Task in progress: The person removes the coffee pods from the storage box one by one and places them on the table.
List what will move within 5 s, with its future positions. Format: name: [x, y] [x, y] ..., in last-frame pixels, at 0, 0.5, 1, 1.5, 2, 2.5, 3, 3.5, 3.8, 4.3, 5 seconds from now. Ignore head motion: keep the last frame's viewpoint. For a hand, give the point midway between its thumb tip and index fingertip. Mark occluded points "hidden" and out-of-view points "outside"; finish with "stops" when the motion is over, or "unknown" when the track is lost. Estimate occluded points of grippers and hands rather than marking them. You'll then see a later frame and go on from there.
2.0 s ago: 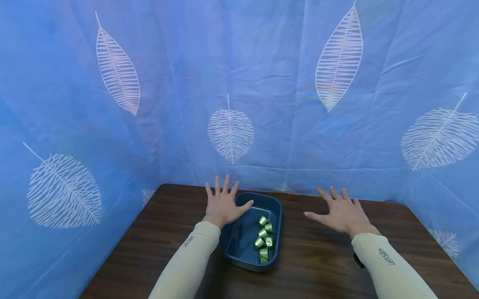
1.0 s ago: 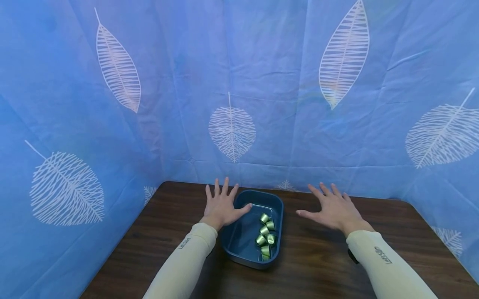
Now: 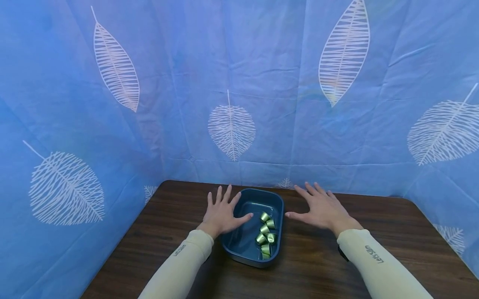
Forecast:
left hand: [252, 203] [252, 206] [253, 213] unknown
right hand: [296, 199] [285, 204] [277, 210] [275, 214] [274, 216] [273, 220] [273, 223] [273, 226] [275, 227] stops

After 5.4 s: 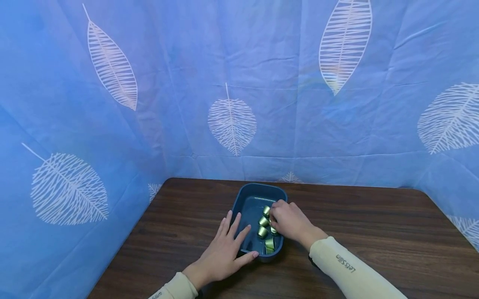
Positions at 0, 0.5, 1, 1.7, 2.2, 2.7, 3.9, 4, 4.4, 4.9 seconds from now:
right hand: [277, 224] [274, 215] [277, 212] [278, 212] [279, 212] [278, 213] [272, 211] [272, 209] [283, 204] [307, 206]

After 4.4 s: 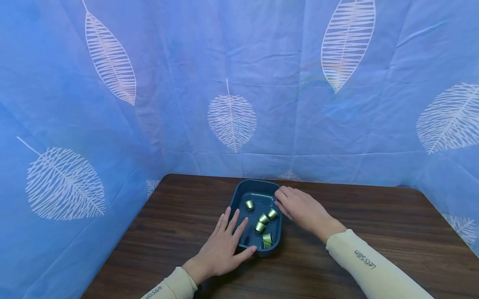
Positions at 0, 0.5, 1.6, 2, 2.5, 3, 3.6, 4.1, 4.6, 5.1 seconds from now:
right hand: [282, 203] [306, 205] [337, 214] [342, 216] [343, 217] [344, 218] [344, 218] [341, 214] [337, 193] [306, 189]

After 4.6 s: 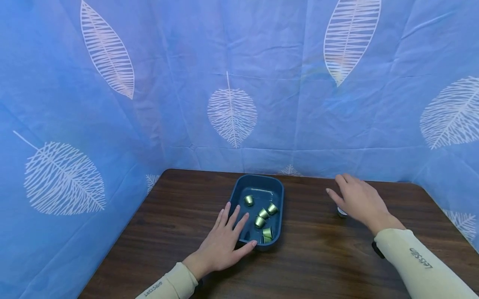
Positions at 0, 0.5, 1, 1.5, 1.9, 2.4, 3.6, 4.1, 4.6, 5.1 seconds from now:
right hand: [337, 189] [307, 185] [296, 189] [289, 202] [285, 206] [285, 208] [277, 210] [273, 210] [269, 212] [259, 217]

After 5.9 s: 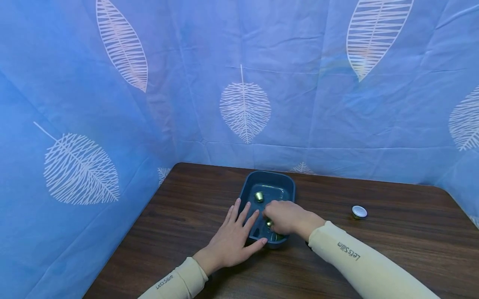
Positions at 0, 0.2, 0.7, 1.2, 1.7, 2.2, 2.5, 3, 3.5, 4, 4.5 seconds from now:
green metallic coffee pod: [269, 223] [269, 223] [270, 223] [271, 223] [270, 223] [269, 222] [269, 222] [268, 222] [267, 221] [269, 217] [285, 208]
right hand: [273, 226] [274, 225] [274, 226] [274, 226] [272, 224] [271, 222] [271, 222] [269, 224] [269, 224] [270, 218] [284, 210]

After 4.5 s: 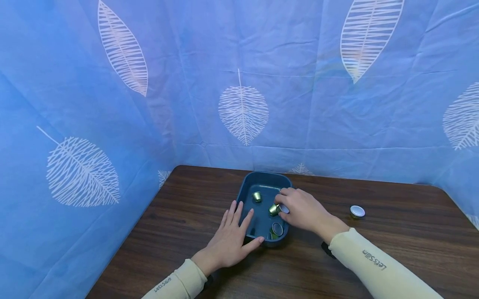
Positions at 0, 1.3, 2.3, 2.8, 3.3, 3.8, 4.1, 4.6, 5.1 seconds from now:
green metallic coffee pod: [283, 208] [324, 222] [325, 229] [329, 230] [329, 229] [327, 230] [329, 230] [320, 226] [323, 228]
right hand: [283, 210] [323, 224] [325, 231] [328, 232] [329, 230] [328, 232] stops

